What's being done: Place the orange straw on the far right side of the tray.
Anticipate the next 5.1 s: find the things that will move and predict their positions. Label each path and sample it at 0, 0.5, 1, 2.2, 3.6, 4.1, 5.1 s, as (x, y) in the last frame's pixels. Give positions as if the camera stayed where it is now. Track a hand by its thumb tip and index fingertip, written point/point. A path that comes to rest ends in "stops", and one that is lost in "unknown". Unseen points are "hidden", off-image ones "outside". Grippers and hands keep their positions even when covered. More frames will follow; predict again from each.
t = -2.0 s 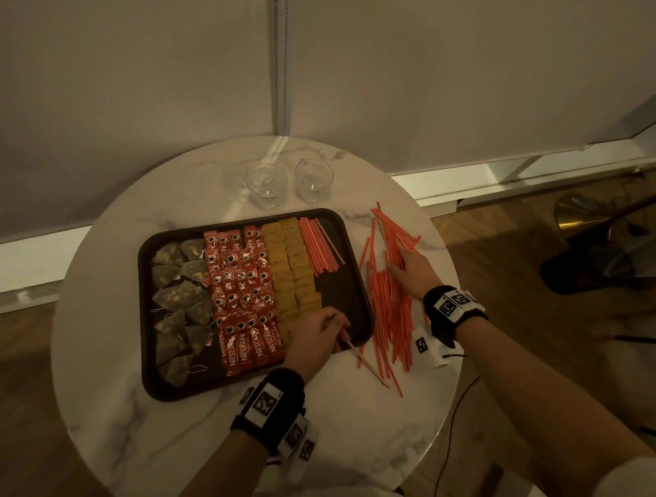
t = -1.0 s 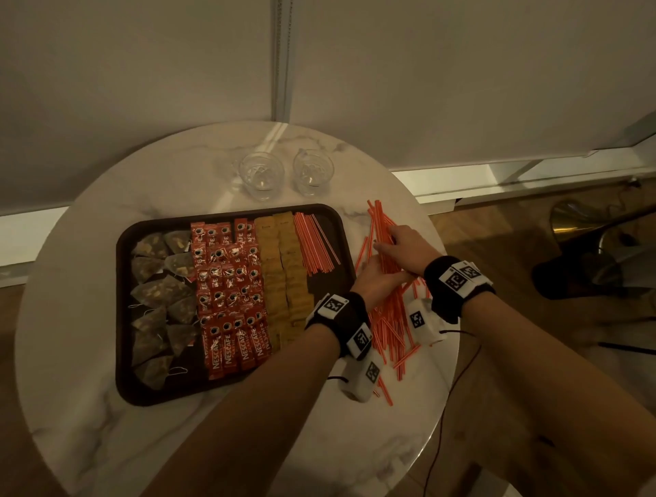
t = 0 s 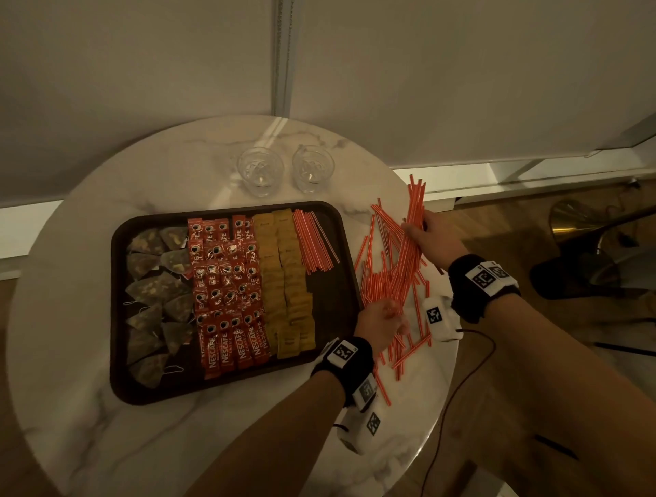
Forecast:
bundle of orange straws: (409, 248) (411, 264) (372, 327) (310, 418) (327, 442) (289, 380) (254, 380)
left hand: (400, 317)/(403, 311) (383, 299)/(395, 305) (375, 293)/(377, 293) (311, 369)/(332, 369) (330, 375)/(348, 372) (274, 324)/(292, 329) (244, 320)/(255, 307)
right hand: (404, 220)/(403, 223) (401, 243)/(398, 249) (364, 308)/(359, 309) (307, 393)/(310, 387) (317, 415)/(322, 340) outside/(320, 480) (273, 486)/(300, 459)

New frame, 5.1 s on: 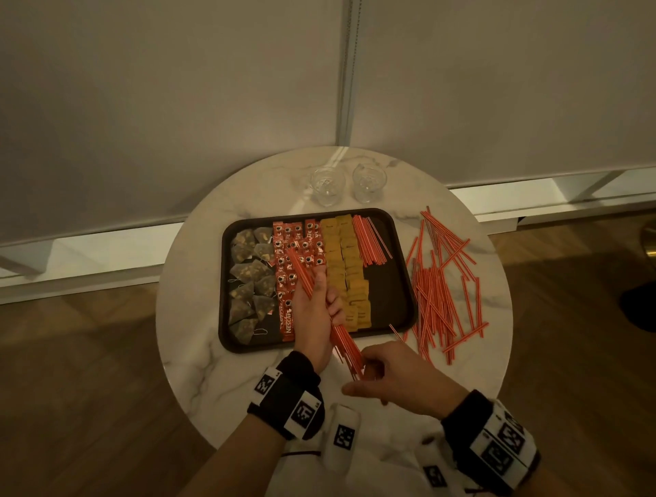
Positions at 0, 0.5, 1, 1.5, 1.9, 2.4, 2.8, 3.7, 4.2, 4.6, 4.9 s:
bundle of orange straws: (326, 316) (317, 309) (326, 299) (327, 290) (386, 321) (371, 338) (358, 355) (346, 335) (351, 329) (366, 328) (388, 280)
left hand: (320, 273)/(327, 267) (317, 269)/(325, 274) (338, 282)/(345, 296) (342, 283)/(349, 297) (389, 338)/(381, 343) (378, 352)/(371, 341) (370, 387)/(374, 342) (337, 312)/(338, 332) (341, 296)/(349, 320) (361, 289)/(359, 320) (316, 271)/(332, 280)
right hand: (340, 388)/(360, 384) (336, 364)/(348, 385) (330, 384)/(337, 394) (322, 368)/(323, 376) (423, 228)/(400, 243) (360, 354)/(372, 351) (352, 361)/(356, 346) (348, 349)/(354, 346) (360, 306)/(355, 323) (367, 335)/(376, 335) (386, 296)/(392, 307)

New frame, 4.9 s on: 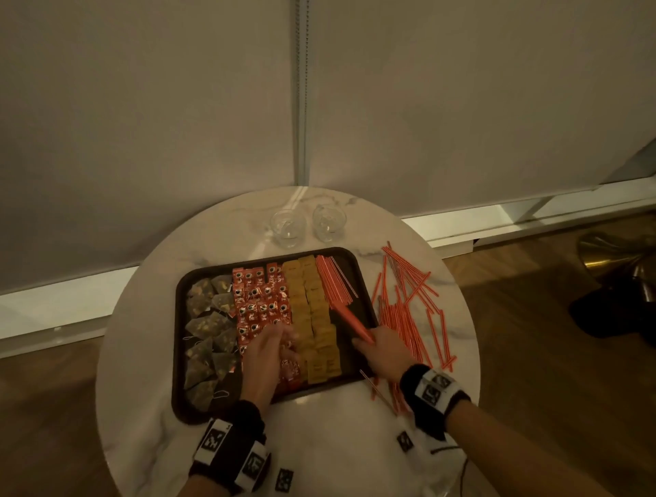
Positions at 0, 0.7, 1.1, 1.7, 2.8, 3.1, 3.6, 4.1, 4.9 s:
bundle of orange straws: (355, 324) (342, 271) (340, 271) (337, 270) (342, 279) stops
bundle of orange straws: (404, 330) (404, 330) (404, 330) (404, 330) (404, 330) (404, 330) (404, 330) (444, 331) (443, 328)
left hand: (278, 325)/(296, 332) (286, 423)/(280, 452) (287, 423)/(281, 451) (288, 422)/(279, 453) (290, 426)/(293, 463) (354, 424)/(355, 437) (402, 386)/(400, 395) (407, 326)/(390, 317) (420, 351)/(401, 322)
right hand: (353, 341)/(360, 354) (344, 287)/(350, 290) (341, 288)/(351, 291) (338, 286)/(343, 287) (418, 418)/(422, 442) (424, 417)/(425, 441) (436, 358)/(440, 371) (448, 334)/(447, 346) (436, 326)/(443, 341)

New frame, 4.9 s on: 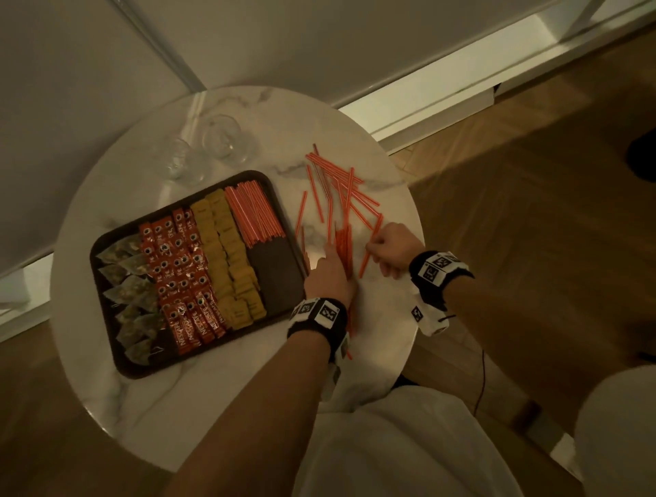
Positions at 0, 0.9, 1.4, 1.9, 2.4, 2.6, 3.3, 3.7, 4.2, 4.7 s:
bundle of orange straws: (343, 264) (346, 294) (323, 320) (312, 365) (262, 355) (231, 350) (232, 360) (241, 356) (243, 353) (293, 362)
left hand: (351, 278)/(330, 248) (340, 308)/(336, 307) (321, 334)/(321, 339) (327, 357)/(330, 355) (282, 323)/(279, 331) (235, 312)/(232, 321) (243, 315)/(240, 319) (257, 319)/(260, 325) (262, 317)/(262, 322) (312, 357)/(311, 369)
right hand: (371, 246)/(377, 263) (366, 289)/(362, 298) (369, 290)/(363, 296) (315, 301)/(319, 323) (297, 262)/(297, 293) (290, 386)/(301, 381) (280, 418)/(306, 389) (274, 409)/(302, 389) (277, 400)/(300, 376) (285, 280)/(295, 286)

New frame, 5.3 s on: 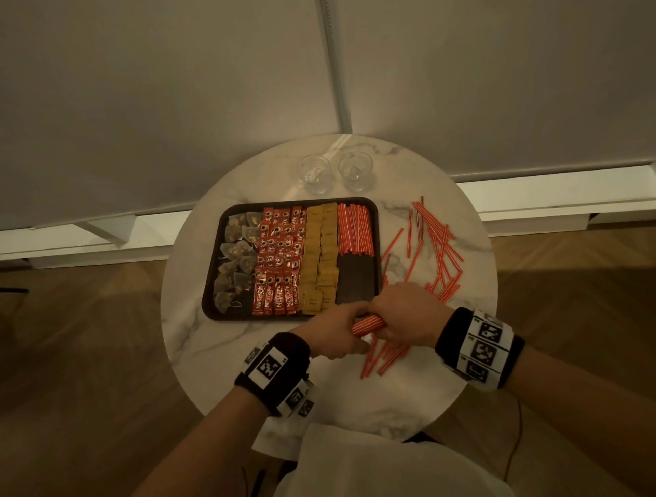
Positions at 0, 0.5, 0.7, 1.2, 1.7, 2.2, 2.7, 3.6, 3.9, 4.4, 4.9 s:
bundle of orange straws: (367, 325) (365, 317) (362, 316) (355, 326) (341, 310) (348, 273) (342, 277) (354, 270) stops
loose bunch of orange straws: (439, 261) (439, 261) (439, 261) (439, 261) (439, 261) (439, 261) (439, 261) (439, 261) (427, 280) (442, 280) (438, 294)
left hand: (370, 349)/(379, 313) (352, 296)/(363, 313) (355, 291)/(360, 310) (351, 296)/(342, 320) (336, 280)/(337, 297) (279, 348)/(280, 366) (274, 344)/(277, 365) (380, 349)/(360, 338) (409, 348)/(387, 317) (416, 306)/(407, 297) (415, 301)/(407, 283)
right hand: (366, 326)/(370, 320) (377, 321)/(391, 330) (369, 329)/(378, 333) (359, 336)/(368, 336) (338, 327)/(351, 330) (338, 278)/(352, 284) (339, 276)/(353, 284) (432, 222)/(455, 216) (423, 220)/(433, 225) (442, 249)/(448, 249) (457, 305)/(457, 303)

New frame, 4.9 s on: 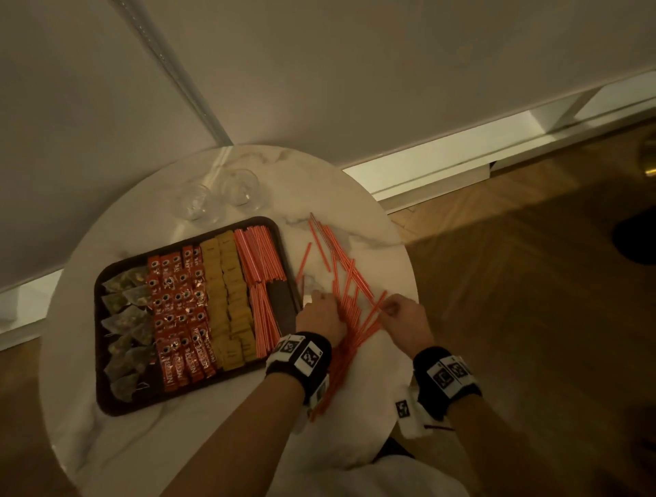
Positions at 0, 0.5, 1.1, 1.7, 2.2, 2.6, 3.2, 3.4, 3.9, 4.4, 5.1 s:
left hand: (338, 321)/(328, 301) (315, 285)/(304, 268) (332, 317)/(328, 303) (322, 317)/(325, 319) (311, 262)/(306, 267) (323, 243)/(315, 246) (321, 240)/(319, 205) (318, 228)/(315, 205) (330, 285)/(318, 286) (365, 337)/(336, 324) (338, 343)/(339, 341)
right hand: (381, 312)/(381, 310) (350, 252)/(359, 255) (321, 242)/(317, 224) (342, 229)/(351, 223) (362, 264)/(365, 271) (367, 326)/(372, 342) (368, 315)/(370, 352) (369, 313)/(371, 351) (371, 312)/(372, 349) (383, 337)/(369, 331) (387, 341)/(375, 346)

